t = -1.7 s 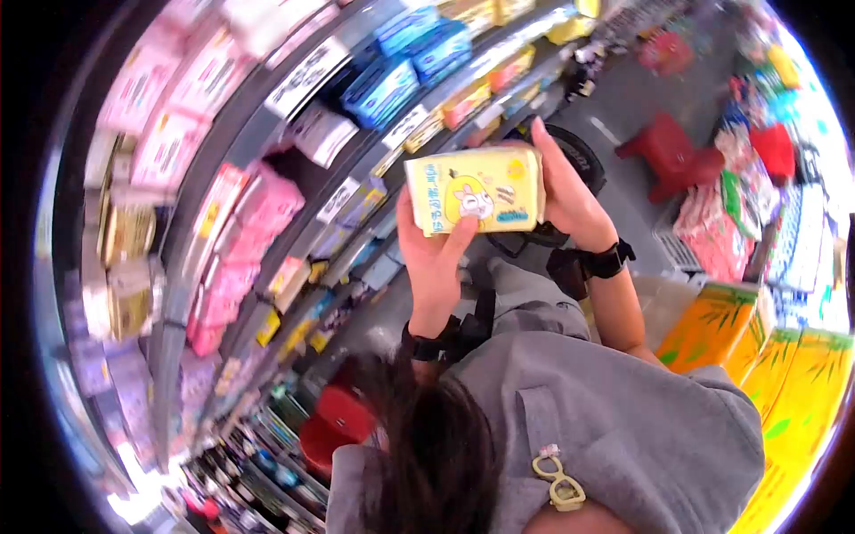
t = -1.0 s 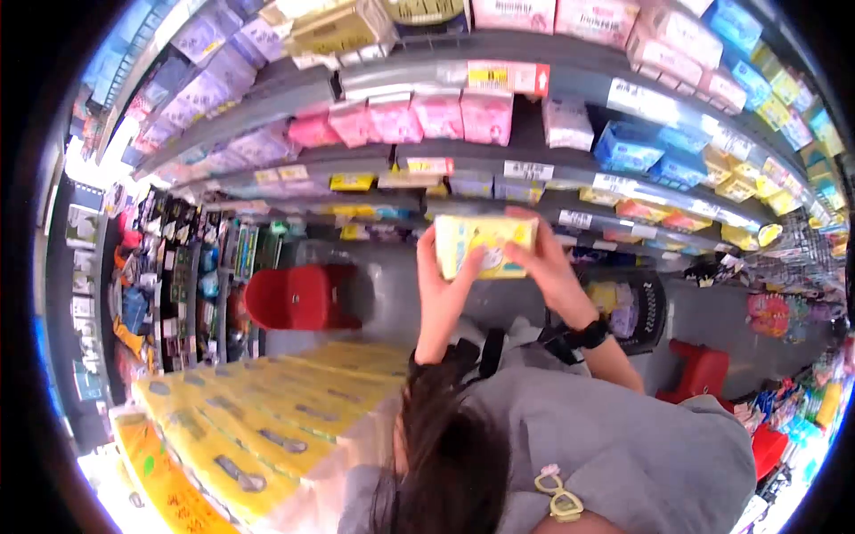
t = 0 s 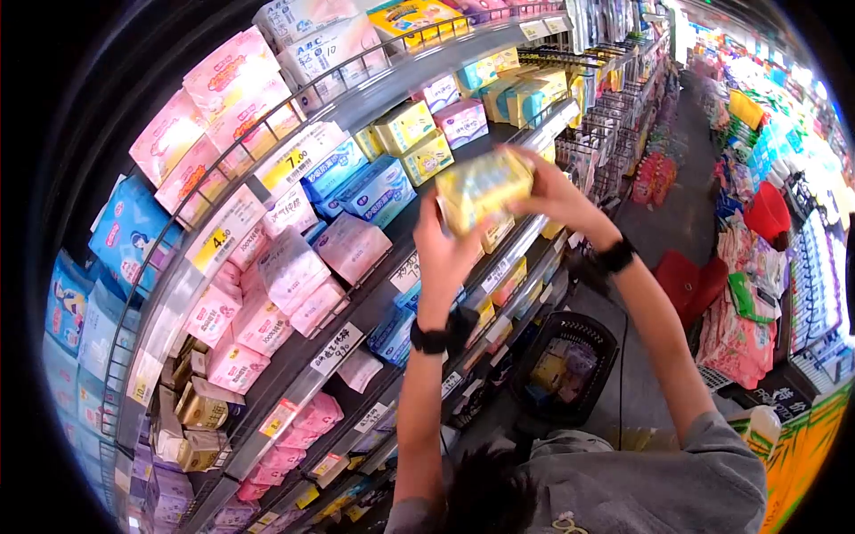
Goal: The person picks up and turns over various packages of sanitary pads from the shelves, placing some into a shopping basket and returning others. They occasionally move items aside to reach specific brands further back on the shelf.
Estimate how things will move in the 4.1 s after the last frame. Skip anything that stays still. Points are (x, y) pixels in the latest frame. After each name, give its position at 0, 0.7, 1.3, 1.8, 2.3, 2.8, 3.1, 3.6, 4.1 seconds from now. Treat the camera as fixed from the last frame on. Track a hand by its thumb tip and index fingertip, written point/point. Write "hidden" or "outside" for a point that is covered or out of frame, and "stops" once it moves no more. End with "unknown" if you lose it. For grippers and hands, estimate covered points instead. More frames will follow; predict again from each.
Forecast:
small yellow pad pack with rabbit picture: (484, 190) (463, 173) hidden hidden hidden hidden hidden hidden hidden
large yellow pack with purple lettering: (548, 370) (548, 370) (548, 370) (550, 366) (568, 364) (583, 365) (605, 359) (587, 369) (557, 350)
left hand: (490, 218)/(452, 183) (516, 258)/(522, 237) (540, 370)/(539, 374) (549, 364)/(551, 370) (561, 366)/(557, 360) (572, 360)/(566, 343) (553, 365)/(568, 344) (565, 354)/(566, 355) (552, 350)/(548, 348)
right hand: (509, 207)/(500, 151) (549, 188)/(551, 180) (562, 385)/(565, 390) (550, 371)/(550, 372) (569, 377)/(570, 373) (598, 382)/(618, 352) (613, 375)/(584, 369) (607, 379)/(600, 369) (569, 352)/(573, 338)

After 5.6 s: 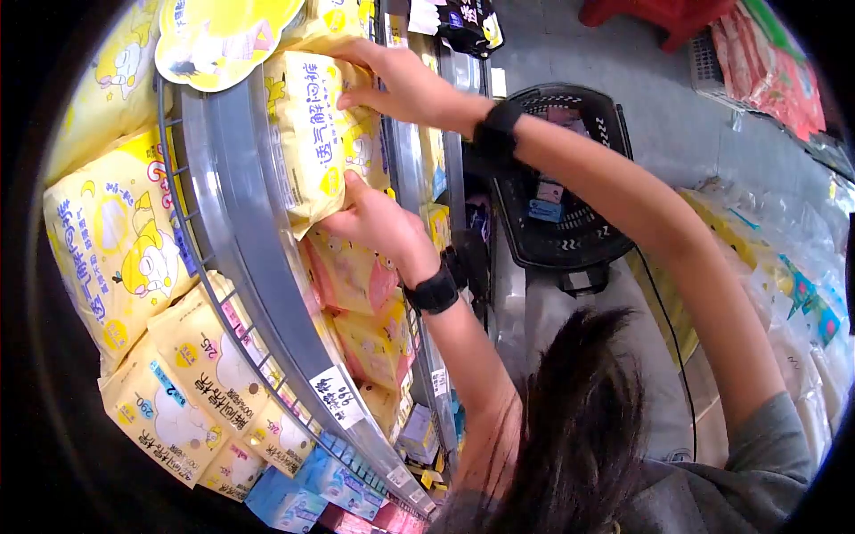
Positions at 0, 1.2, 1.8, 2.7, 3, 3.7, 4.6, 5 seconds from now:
large yellow pack with purple lettering: (323, 136) (327, 125) (340, 124) stops
lavender pad pack: (561, 119) (561, 119) (561, 119) (572, 206) (614, 342) (523, 514) outside outside
left hand: (345, 168)/(309, 174) (353, 160)/(321, 120) (552, 165)/(550, 155) (520, 244)/(514, 223) (592, 395)/(542, 335) outside/(528, 520) outside outside
right hand: (343, 101)/(330, 51) (373, 156)/(366, 127) (582, 196)/(589, 187) (618, 208)/(626, 199) (659, 384)/(673, 316) outside/(571, 526) outside outside

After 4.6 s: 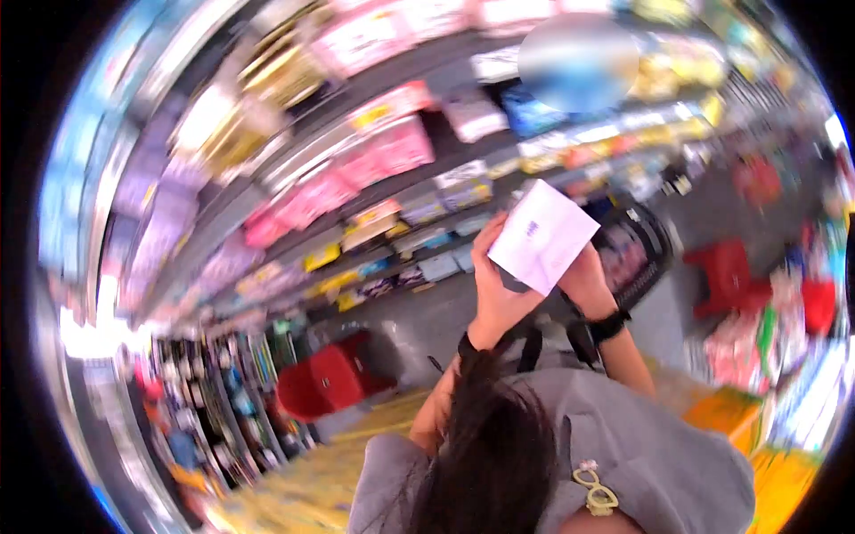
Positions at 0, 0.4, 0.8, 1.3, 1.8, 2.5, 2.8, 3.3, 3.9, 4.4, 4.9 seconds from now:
lavender pad pack: (542, 236) (401, 276) (318, 305) (274, 280) (229, 262) (173, 195) (182, 193) stops
left hand: (550, 272)/(499, 225) (365, 313)/(313, 310) (190, 499)/(174, 485) (193, 456)/(166, 436) (160, 402)/(130, 376) (166, 217)/(150, 190) (175, 209)/(165, 187) (389, 304)/(400, 293) (591, 245)/(583, 235) (616, 249)/(612, 245) (583, 272)/(577, 267)
right hand: (577, 227)/(545, 216) (419, 276)/(421, 237) (323, 307)/(328, 266) (271, 290)/(265, 239) (221, 285)/(217, 221) (177, 212)/(159, 173) (197, 235)/(178, 231) (465, 333)/(474, 321) (604, 283)/(608, 285) (635, 273)/(635, 274) (580, 282)/(582, 275)

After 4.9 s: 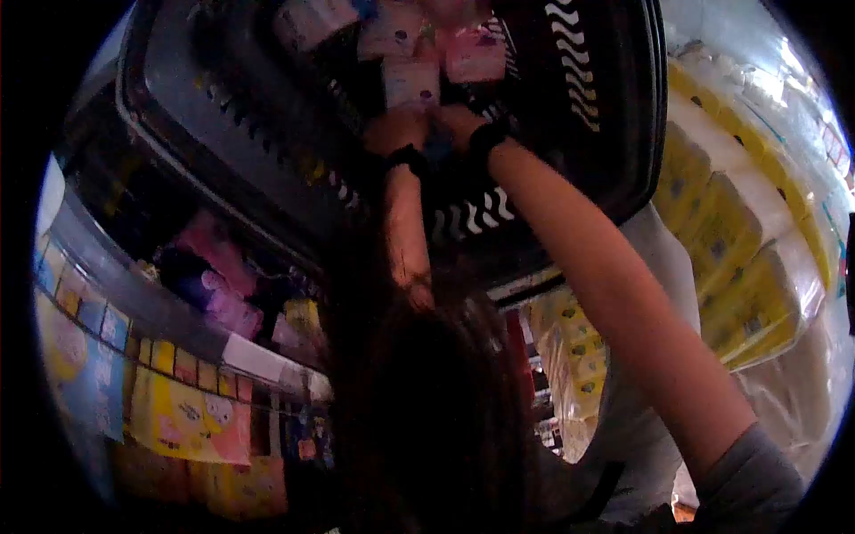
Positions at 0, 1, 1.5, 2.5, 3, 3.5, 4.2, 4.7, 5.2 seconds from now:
blue pad pack: (436, 139) hidden hidden outside outside outside outside stops

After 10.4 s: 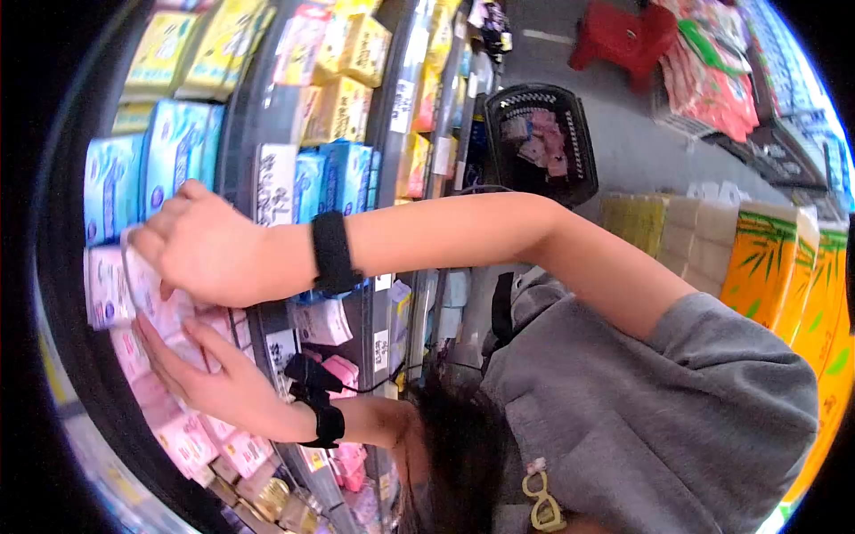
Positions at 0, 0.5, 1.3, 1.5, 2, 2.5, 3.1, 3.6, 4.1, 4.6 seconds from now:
pale pink pad pack with purple logo: (160, 287) (158, 261) stops
small bright pink pad pack: (557, 166) (557, 166) (554, 164) (553, 166) (559, 134) (609, 177) (427, 445) outside (410, 479) (350, 428)
left hand: (183, 317)/(142, 311) (502, 160)/(501, 140) (546, 159)/(544, 163) (552, 161)/(553, 165) (555, 146)/(545, 133) (621, 256)/(573, 197) (463, 433)/(394, 416) (378, 515)/(326, 509) (413, 484)/(402, 471) (367, 420)/(330, 425)
right hand: (173, 287)/(148, 241) (515, 172)/(509, 159) (551, 176)/(548, 166) (553, 163)/(553, 163) (571, 142)/(579, 136) (620, 158)/(573, 168) (445, 436)/(414, 385) (370, 527)/(310, 513) (406, 474)/(383, 448) (365, 423)/(323, 399)

